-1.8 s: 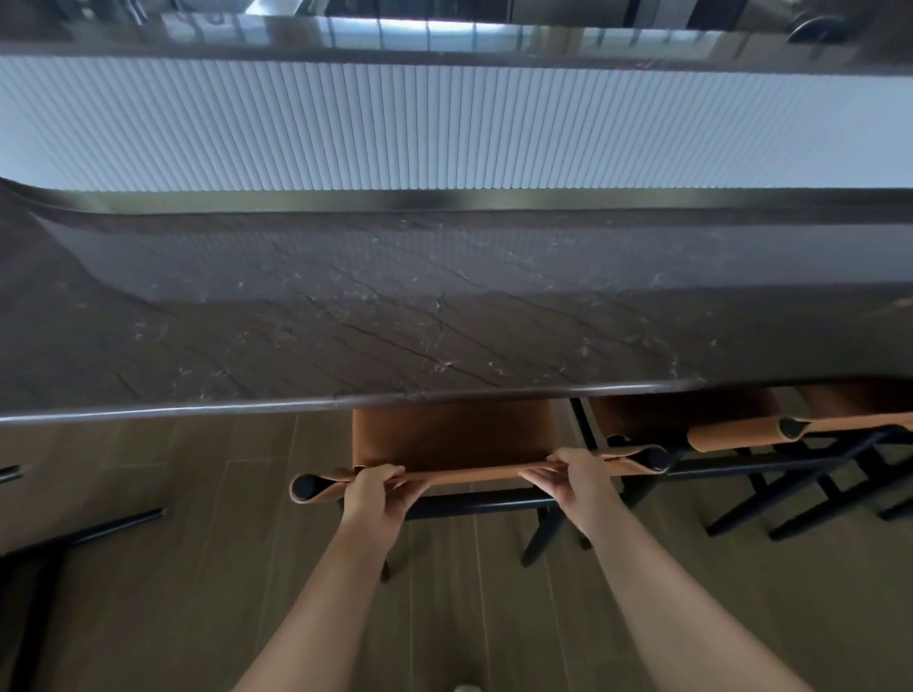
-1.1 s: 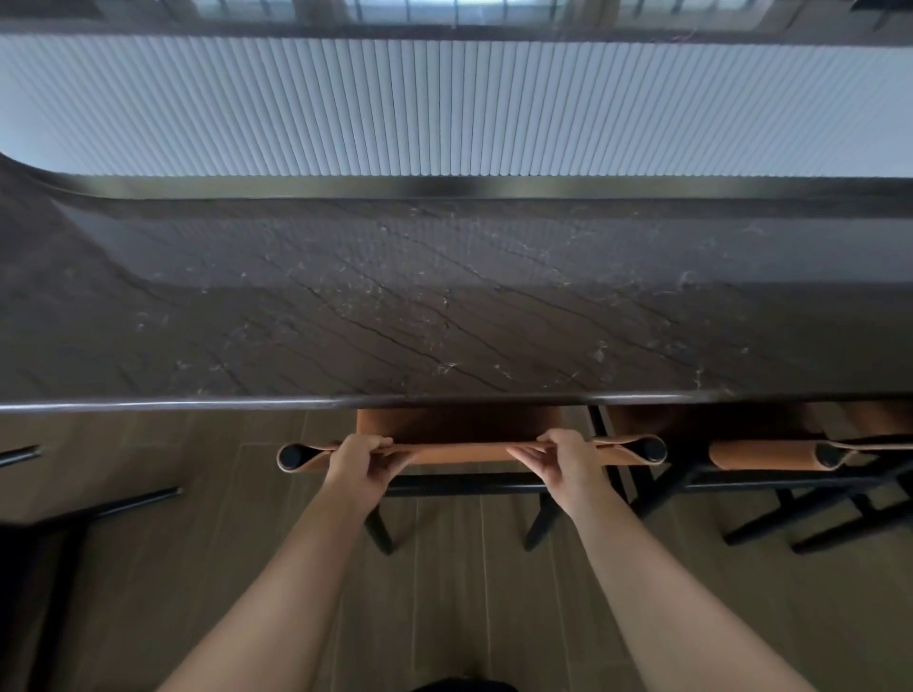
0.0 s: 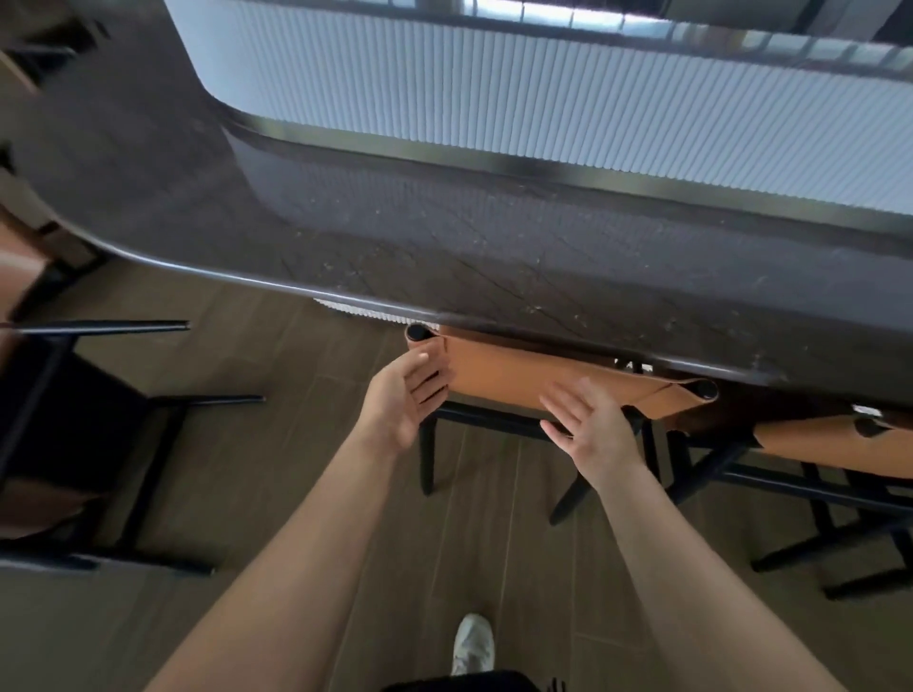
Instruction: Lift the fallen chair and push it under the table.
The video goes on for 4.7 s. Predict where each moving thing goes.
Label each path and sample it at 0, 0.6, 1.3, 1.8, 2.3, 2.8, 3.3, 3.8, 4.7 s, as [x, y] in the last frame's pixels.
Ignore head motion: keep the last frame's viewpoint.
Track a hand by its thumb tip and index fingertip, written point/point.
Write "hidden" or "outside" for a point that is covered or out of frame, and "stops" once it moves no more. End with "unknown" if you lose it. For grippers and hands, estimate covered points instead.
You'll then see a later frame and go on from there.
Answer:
tan leather chair with black frame: [535, 388] [316, 390] stops
left hand: [426, 359]/[443, 347] outside/[17, 522] outside outside outside outside outside outside outside
right hand: [578, 382]/[559, 377] [220, 471]/[207, 461] outside outside outside outside outside outside outside

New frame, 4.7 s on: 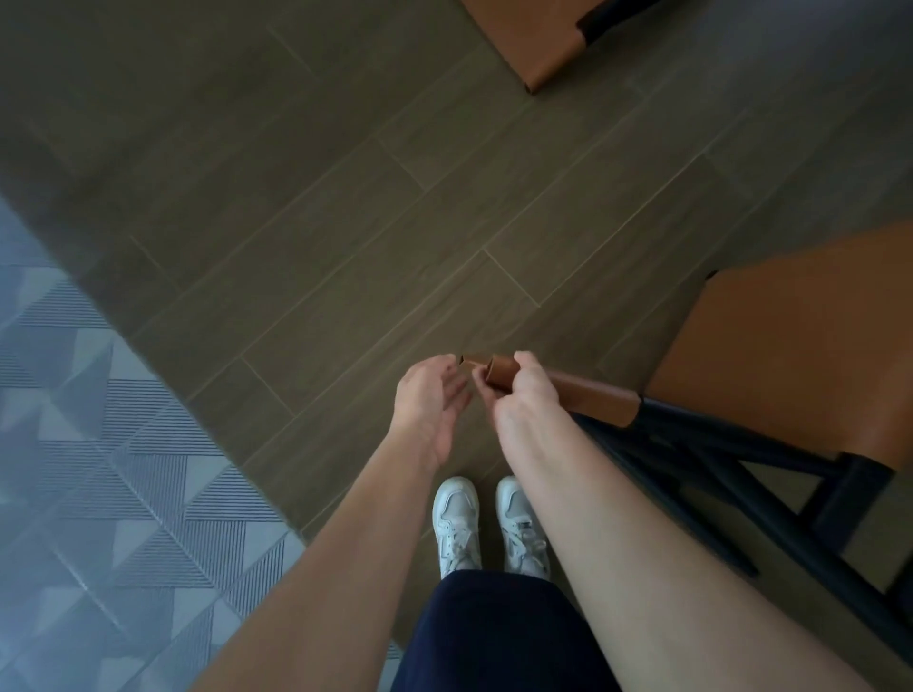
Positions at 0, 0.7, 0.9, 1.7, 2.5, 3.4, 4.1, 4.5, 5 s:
tan leather chair with black frame: [763, 385] outside outside outside outside outside outside outside outside
left hand: [454, 362]/[457, 360] [692, 433]/[718, 455] [865, 508]/[898, 557] unknown
right hand: [506, 341]/[506, 359] outside outside unknown

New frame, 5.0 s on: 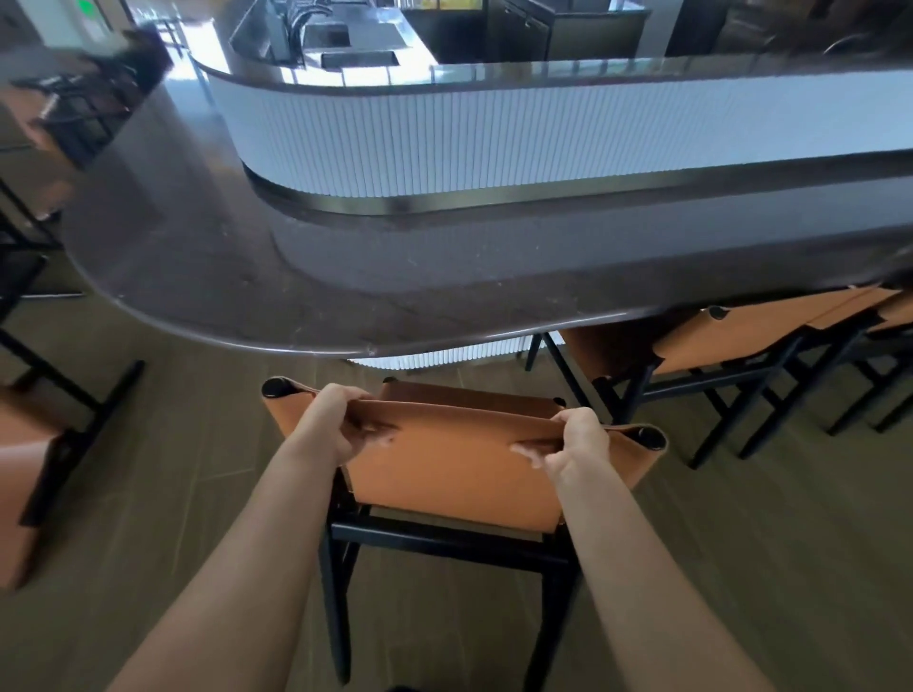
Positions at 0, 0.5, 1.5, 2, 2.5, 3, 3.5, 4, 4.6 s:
tan leather chair with black frame: [459, 457] [467, 418] [486, 379] [492, 383] [484, 394] [477, 403] [472, 399] [472, 398] [457, 386]
left hand: [367, 404]/[373, 410] [390, 337]/[396, 340] [422, 319]/[424, 315] [427, 322]/[423, 322] [426, 352]/[419, 350] [430, 377]/[417, 371] [429, 374]/[424, 366] [425, 372]/[429, 368] [430, 366]/[436, 363]
right hand: [548, 430]/[560, 421] [549, 354]/[549, 350] [556, 301]/[553, 294] [558, 304]/[557, 296] [565, 339]/[563, 334] [553, 359]/[550, 356] [548, 360]/[545, 359] [546, 359]/[543, 363] [546, 346]/[540, 358]

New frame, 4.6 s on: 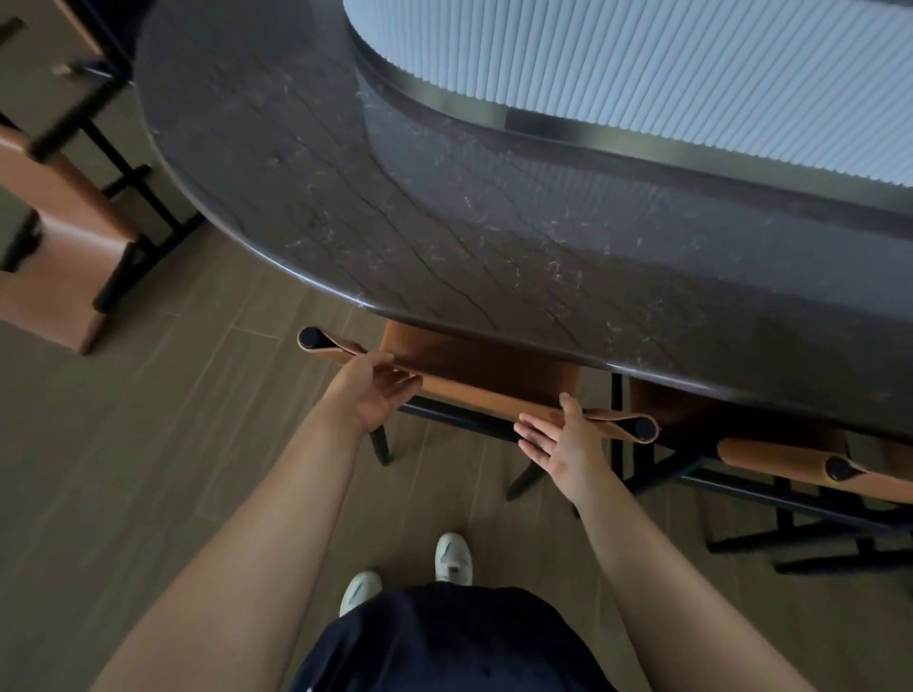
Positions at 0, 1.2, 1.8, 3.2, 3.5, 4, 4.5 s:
left hand: [396, 361]/[404, 360] outside outside outside outside outside outside
right hand: [557, 397]/[547, 403] outside outside outside outside outside [27, 294]/[20, 291]

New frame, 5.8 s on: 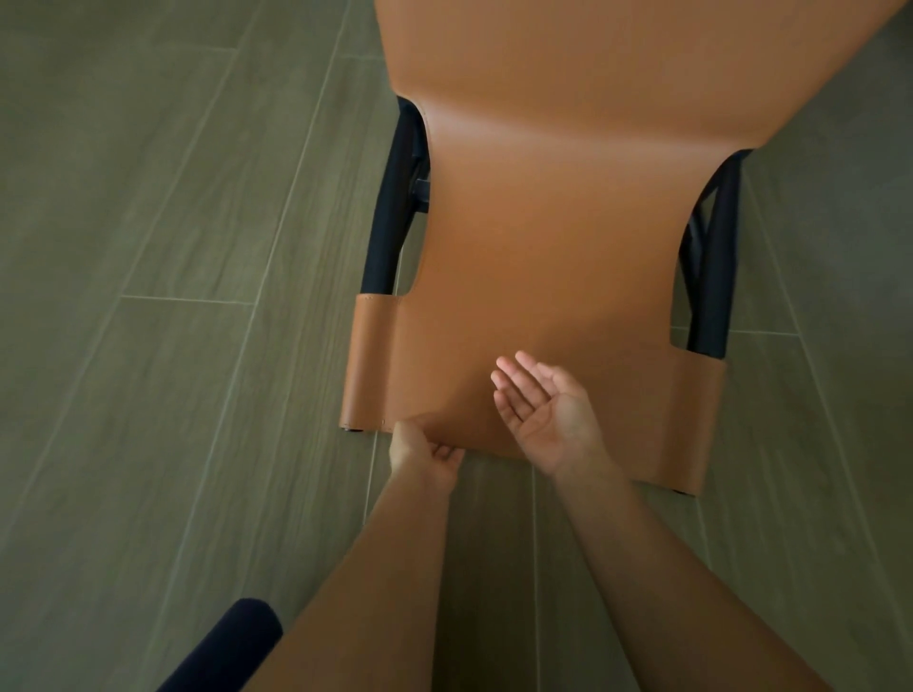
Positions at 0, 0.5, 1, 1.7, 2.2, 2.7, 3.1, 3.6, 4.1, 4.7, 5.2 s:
tan leather chair with black frame: [568, 143] [586, 142] outside hidden hidden hidden hidden hidden hidden hidden hidden
left hand: [441, 424]/[445, 416] [447, 425]/[449, 420] [495, 544]/[479, 527] unknown
right hand: [534, 367]/[510, 355] [536, 374]/[526, 354] [702, 605]/[561, 375] unknown

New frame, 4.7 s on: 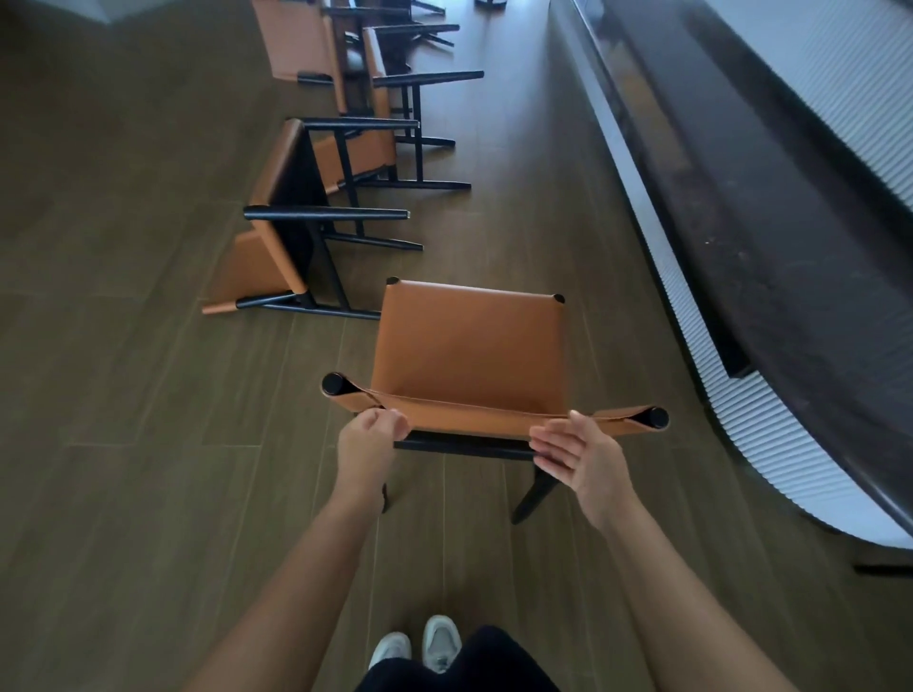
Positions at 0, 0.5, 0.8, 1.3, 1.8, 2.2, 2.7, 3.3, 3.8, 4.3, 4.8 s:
tan leather chair with black frame: [471, 374] [478, 364] [479, 353] [467, 302] [469, 250] [487, 222] [489, 210] [567, 195] [696, 227] [740, 265] [707, 269]
left hand: [395, 415]/[406, 422] [427, 373]/[427, 387] [415, 365]/[428, 380] [423, 279]/[422, 306] [444, 229]/[442, 234] [446, 195]/[446, 198] [440, 176]/[440, 188] [545, 135]/[550, 140] [692, 172]/[700, 178] [739, 216]/[749, 213] [722, 225]/[714, 231]
right hand: [569, 415]/[543, 429] [573, 384]/[564, 398] [572, 395]/[568, 394] [577, 326]/[576, 328] [582, 257]/[578, 253] [579, 220]/[579, 213] [579, 205]/[581, 197] [667, 225]/[669, 217] [796, 283]/[805, 271] [830, 336]/[840, 329] [801, 344]/[804, 344]

